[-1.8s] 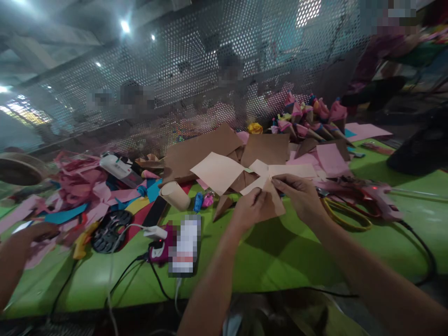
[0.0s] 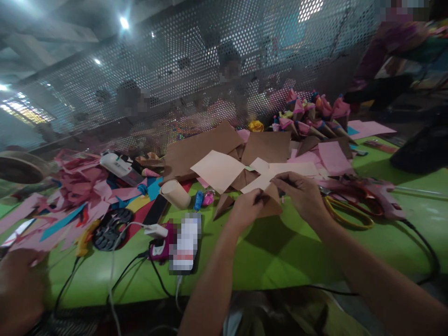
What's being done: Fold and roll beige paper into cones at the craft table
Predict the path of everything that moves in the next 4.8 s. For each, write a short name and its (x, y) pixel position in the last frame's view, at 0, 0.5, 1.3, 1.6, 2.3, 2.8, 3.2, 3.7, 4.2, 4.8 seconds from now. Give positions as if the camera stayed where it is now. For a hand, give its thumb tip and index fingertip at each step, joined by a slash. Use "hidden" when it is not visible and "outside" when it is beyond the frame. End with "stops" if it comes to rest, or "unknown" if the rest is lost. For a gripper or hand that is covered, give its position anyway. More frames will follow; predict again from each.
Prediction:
left hand: (264, 199)/(261, 205) (263, 191)/(255, 201) (251, 180)/(250, 183) (260, 183)/(258, 181) (256, 191)/(258, 190) (259, 187)/(261, 193) (263, 190)/(259, 191) (255, 186)/(255, 186) (254, 187)/(255, 187) (250, 183)/(252, 191)
right hand: (272, 180)/(273, 184) (270, 180)/(270, 186) (266, 185)/(270, 184) (266, 186)/(270, 180) (262, 191)/(263, 184) (274, 179)/(281, 181) (276, 177)/(280, 180) (266, 190)/(270, 184) (271, 190)/(272, 186) (272, 192)/(272, 190)

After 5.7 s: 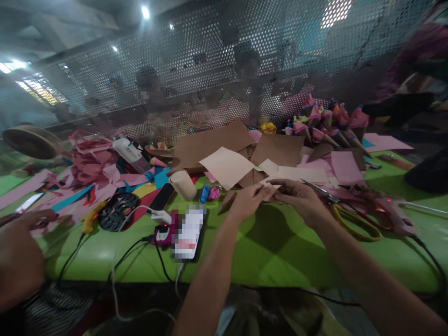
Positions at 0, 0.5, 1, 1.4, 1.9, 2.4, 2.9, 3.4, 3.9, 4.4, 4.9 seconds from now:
left hand: (268, 187)/(269, 192) (262, 178)/(261, 190) (272, 184)/(266, 192) (270, 184)/(266, 183) (269, 185)/(265, 195) (270, 184)/(269, 196) (267, 182)/(265, 194) (273, 183)/(265, 193) (274, 185)/(268, 193) (273, 187)/(267, 191) (272, 185)/(266, 195)
right hand: (271, 193)/(269, 183) (275, 190)/(278, 183) (278, 187)/(282, 183) (284, 179)/(279, 176) (281, 181)/(284, 190) (289, 175)/(291, 184) (288, 176)/(292, 186) (278, 185)/(277, 177) (281, 183)/(281, 179) (282, 179)/(279, 178) (287, 177)/(291, 184)

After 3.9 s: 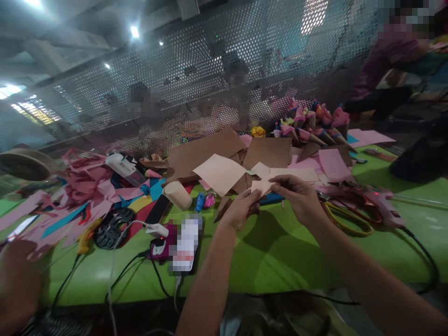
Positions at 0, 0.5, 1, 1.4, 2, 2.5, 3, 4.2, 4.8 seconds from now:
left hand: (264, 189)/(260, 197) (264, 190)/(260, 195) (263, 189)/(259, 199) (263, 189)/(260, 198) (262, 194)/(266, 183) (260, 186)/(260, 185) (258, 185)/(258, 188) (254, 183)/(255, 191) (250, 182)/(255, 190)
right hand: (271, 186)/(271, 182) (271, 183)/(269, 181) (276, 180)/(282, 187) (278, 179)/(284, 186) (277, 184)/(286, 188) (269, 187)/(271, 183) (265, 192)/(266, 192) (263, 193)/(267, 196) (263, 196)/(264, 200)

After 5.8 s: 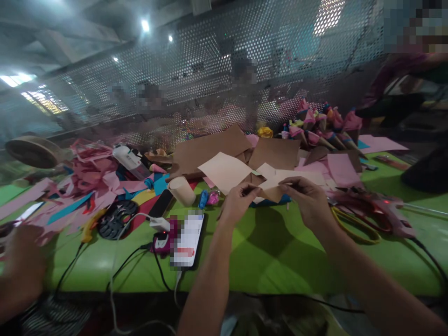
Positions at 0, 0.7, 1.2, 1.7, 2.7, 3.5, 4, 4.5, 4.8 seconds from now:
left hand: (261, 189)/(261, 191) (270, 188)/(270, 199) (267, 189)/(267, 197) (265, 188)/(266, 191) (261, 185)/(258, 188) (263, 186)/(262, 193) (264, 186)/(269, 189) (269, 188)/(273, 190) (266, 187)/(273, 192)
right hand: (279, 186)/(281, 186) (277, 190)/(277, 187) (276, 190)/(278, 188) (278, 186)/(280, 189) (282, 184)/(285, 187) (269, 192)/(273, 197) (278, 186)/(272, 180) (281, 188)/(278, 183) (278, 189)/(277, 184)

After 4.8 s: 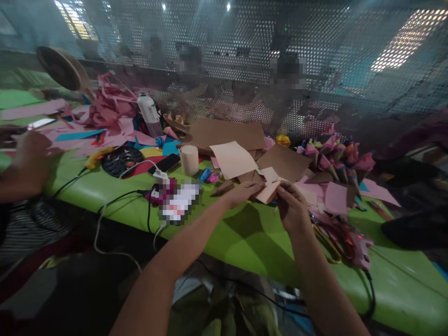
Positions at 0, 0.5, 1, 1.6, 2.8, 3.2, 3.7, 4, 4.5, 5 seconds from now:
left hand: (265, 183)/(269, 190) (259, 178)/(259, 184) (262, 182)/(259, 191) (265, 183)/(260, 195) (264, 189)/(266, 187) (263, 188)/(266, 188) (265, 190)/(264, 183) (260, 186)/(259, 182) stops
right hand: (276, 187)/(276, 184) (269, 181)/(269, 178) (275, 182)/(271, 180) (275, 183)/(274, 179) (276, 183)/(273, 183) (275, 183)/(273, 182) (278, 180)/(277, 180) (276, 182)/(278, 175) (279, 182)/(280, 177) (271, 187)/(272, 186)

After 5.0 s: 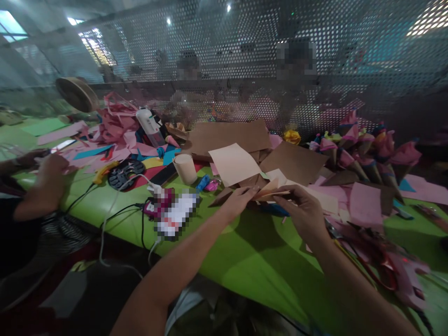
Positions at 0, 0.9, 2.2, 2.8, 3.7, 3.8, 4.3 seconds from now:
left hand: (261, 187)/(263, 193) (263, 197)/(268, 195) (272, 204)/(269, 203) (269, 201)/(265, 208) (265, 191)/(259, 201) (264, 190)/(259, 200) (263, 190)/(261, 197)
right hand: (274, 196)/(276, 194) (274, 191)/(279, 193) (282, 188)/(286, 196) (283, 187)/(287, 198) (271, 195)/(274, 196) stops

